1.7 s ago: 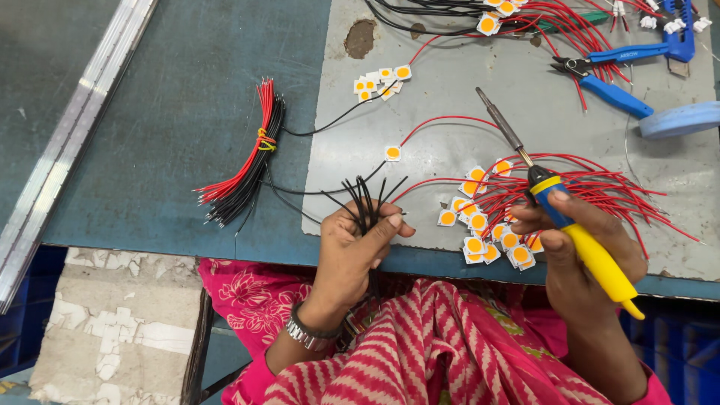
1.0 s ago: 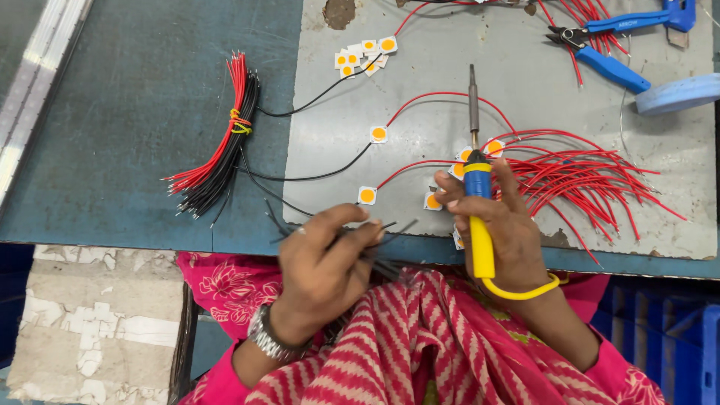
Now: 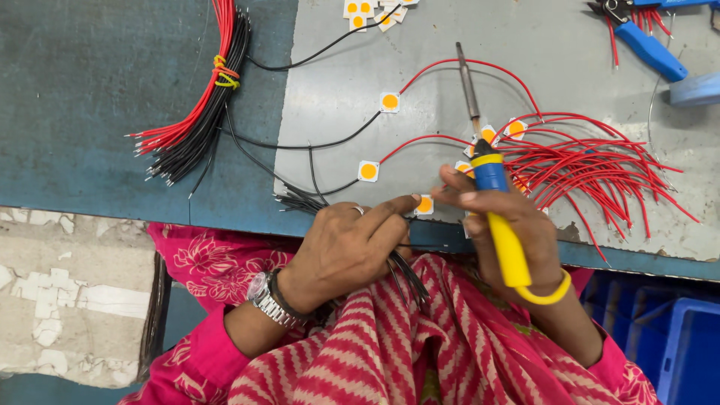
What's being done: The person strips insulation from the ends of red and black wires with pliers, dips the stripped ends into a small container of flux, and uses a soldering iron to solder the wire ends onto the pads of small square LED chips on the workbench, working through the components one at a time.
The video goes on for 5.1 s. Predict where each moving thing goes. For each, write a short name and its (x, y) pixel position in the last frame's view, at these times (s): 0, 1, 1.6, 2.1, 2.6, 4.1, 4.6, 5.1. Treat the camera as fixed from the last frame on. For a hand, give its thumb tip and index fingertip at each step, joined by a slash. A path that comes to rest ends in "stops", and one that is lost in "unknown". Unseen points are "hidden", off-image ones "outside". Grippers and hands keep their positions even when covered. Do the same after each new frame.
yellow and blue soldering iron: (491, 180) hidden (580, 240) (581, 240) (588, 236) (585, 236) (584, 236) (618, 234)
small bunch of black wires: (360, 231) (355, 214) (360, 220) (363, 214) stops
left hand: (406, 244)/(392, 232) (403, 219)/(406, 206) (405, 228)/(396, 217) (414, 235)/(402, 215) (415, 238)/(406, 214) (417, 236)/(409, 212) (413, 235)/(411, 212) (410, 232)/(409, 213)
right hand: (473, 215)/(473, 198) outside (611, 236)/(603, 231) (613, 235)/(604, 227) (625, 234)/(616, 231) (619, 228)/(609, 229) (619, 225)/(604, 224) (659, 235)/(638, 233)

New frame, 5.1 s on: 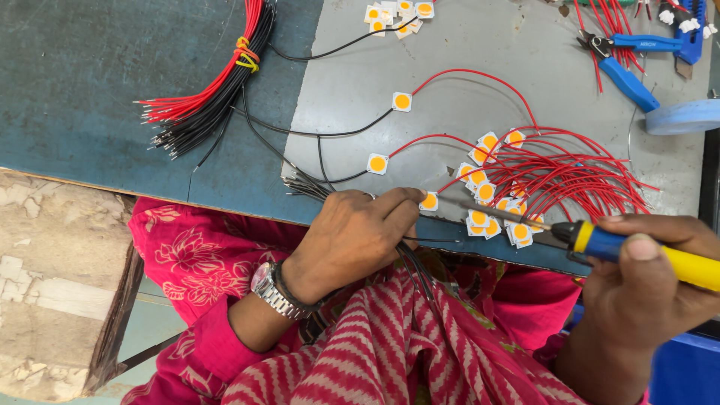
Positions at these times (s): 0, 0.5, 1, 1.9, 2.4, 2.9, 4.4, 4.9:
yellow and blue soldering iron: (605, 244) (577, 166) (498, 152) (507, 165) (516, 167) (645, 185) (599, 237) (577, 237)
small bunch of black wires: (360, 211) (346, 184) (363, 168) (364, 199) (373, 198) (376, 191) stops
square LED chip with red wire: (429, 201) (418, 161) (401, 168) stops
left hand: (407, 235)/(408, 214) (389, 181)/(391, 160) (393, 168)/(403, 148) (415, 217)/(425, 199) (420, 219)/(437, 195) (424, 215)/(437, 191) (433, 213)/(440, 186) (433, 213)/(443, 187)
right hand: (644, 243)/(623, 246) (541, 202)/(557, 178) (468, 192)/(481, 162) (465, 207)/(494, 177) (478, 204)/(501, 176) (671, 262)/(640, 263) (613, 241)/(603, 237) (586, 243)/(587, 238)

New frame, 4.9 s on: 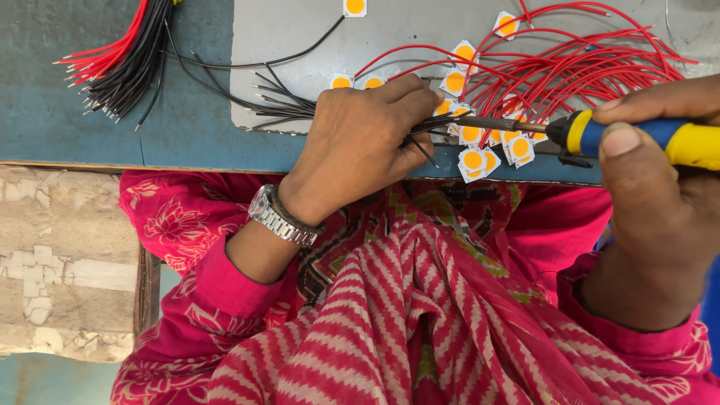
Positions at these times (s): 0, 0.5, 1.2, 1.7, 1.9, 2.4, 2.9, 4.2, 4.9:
yellow and blue soldering iron: (604, 135) (619, 147) (688, 93) (543, 46) (504, 60) (493, 54) (494, 52) outside (606, 167)
small bunch of black wires: (354, 117) (353, 115) (321, 114) (314, 85) (310, 83) (342, 110) (339, 124) stops
square LED chip with red wire: (442, 107) (444, 106) (427, 76) (414, 69) stops
square LED chip with red wire: hidden hidden (460, 118) (448, 94) (438, 104) (424, 119) (423, 116) (428, 123) (433, 119)
left hand: (425, 136)/(431, 102) (424, 134)/(432, 103) (399, 113)/(393, 92) (376, 56)/(361, 41) (368, 43)/(360, 27) (399, 112)/(405, 77) (392, 124)/(384, 104) (405, 163)/(413, 124) (408, 154)/(418, 117)
right hand: (615, 139)/(619, 134) (640, 148)/(636, 146) (697, 124)/(712, 89) (498, 106)/(507, 76) (466, 120)/(468, 80) (432, 132)/(457, 70) (429, 129)/(461, 67) outside (618, 168)/(625, 153)

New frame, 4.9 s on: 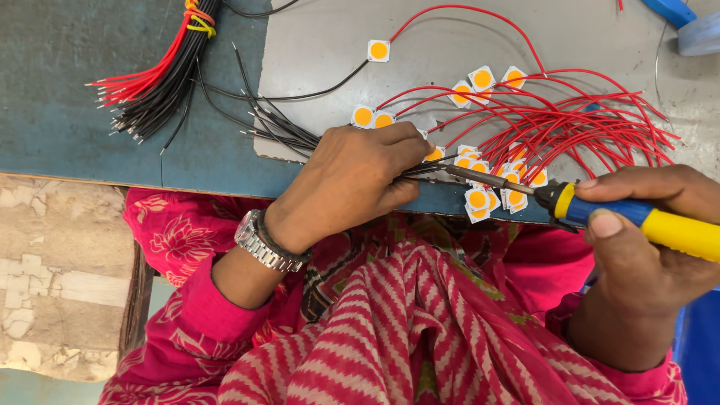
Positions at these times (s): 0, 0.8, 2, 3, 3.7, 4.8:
yellow and blue soldering iron: (587, 209) (592, 211) (665, 181) (556, 123) (480, 138) outside
small bunch of black wires: (349, 155) (350, 156) (353, 153) (351, 136) (327, 174) (310, 183)
square LED chip with red wire: (434, 154) (435, 155) (431, 157) (418, 96) (424, 99) (424, 99)
square LED chip with red wire: hidden hidden hidden (455, 153) (426, 170) (403, 177)
left hand: (410, 185)/(421, 153) (412, 184)/(424, 154) (409, 178)/(414, 159) (399, 134)/(410, 106) (392, 189)/(391, 173) (374, 199)/(362, 192)
right hand: (598, 211)/(604, 198) (598, 211)/(601, 201) (692, 207)/(680, 179) (506, 160)/(525, 136) (435, 180)/(449, 150) outside

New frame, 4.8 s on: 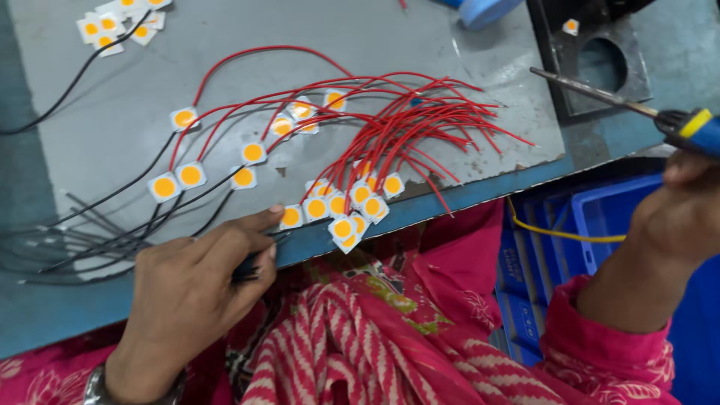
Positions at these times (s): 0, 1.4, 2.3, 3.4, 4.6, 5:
yellow and blue soldering iron: (704, 133) (635, 124) (620, 113) (534, 163) (449, 197) (462, 187)
small bunch of black wires: (186, 268) (186, 259) (192, 251) (213, 240) (217, 229) (214, 230)
square LED chip with red wire: (291, 216) (286, 215) (292, 211) (308, 199) stops
left hand: (268, 252)/(250, 251) (262, 242)/(249, 246) (269, 240)/(253, 242) (300, 232)/(292, 205) (302, 230)/(296, 198) (298, 226)/(296, 194)
right hand: outside/(691, 142) (661, 116)/(648, 121) (644, 98)/(638, 99) (570, 167)/(548, 159) (457, 190)/(455, 177) (473, 180)/(466, 173)

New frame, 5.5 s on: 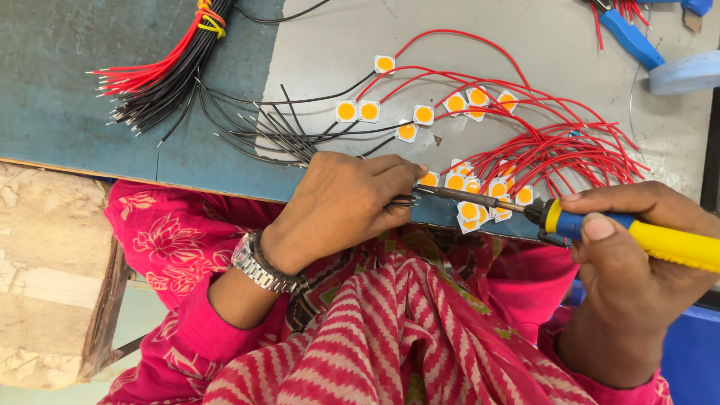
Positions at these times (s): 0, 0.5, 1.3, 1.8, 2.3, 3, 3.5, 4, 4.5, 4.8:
yellow and blue soldering iron: (575, 223) (592, 222) (537, 175) (494, 154) (563, 153) (557, 163) (570, 180) (632, 217) (593, 237) (583, 230)
small bunch of black wires: (338, 172) (338, 173) (327, 161) (323, 166) (333, 159) (332, 166) (330, 174) (331, 174) (344, 176) (344, 176)
square LED chip with red wire: (429, 180) (427, 180) (428, 131) (419, 150) stops
square LED chip with red wire: (456, 181) (456, 181) (456, 181) (433, 175) stops
left hand: (405, 204)/(417, 173) (407, 204)/(418, 173) (387, 156)/(385, 136) (391, 166)/(399, 140) (400, 175)/(400, 158) (403, 179)/(407, 166) (400, 187)/(397, 179) (398, 198)/(408, 177) (401, 195)/(411, 172) (405, 196)/(415, 171)
right hand: (597, 213)/(587, 206) (623, 223)/(611, 221) (503, 205)/(510, 181) (459, 181)/(464, 167) (510, 178)/(535, 169) (502, 192)/(531, 178) (525, 211)/(541, 191) (641, 253)/(648, 202) (620, 240)/(620, 228) (607, 228)/(612, 219)

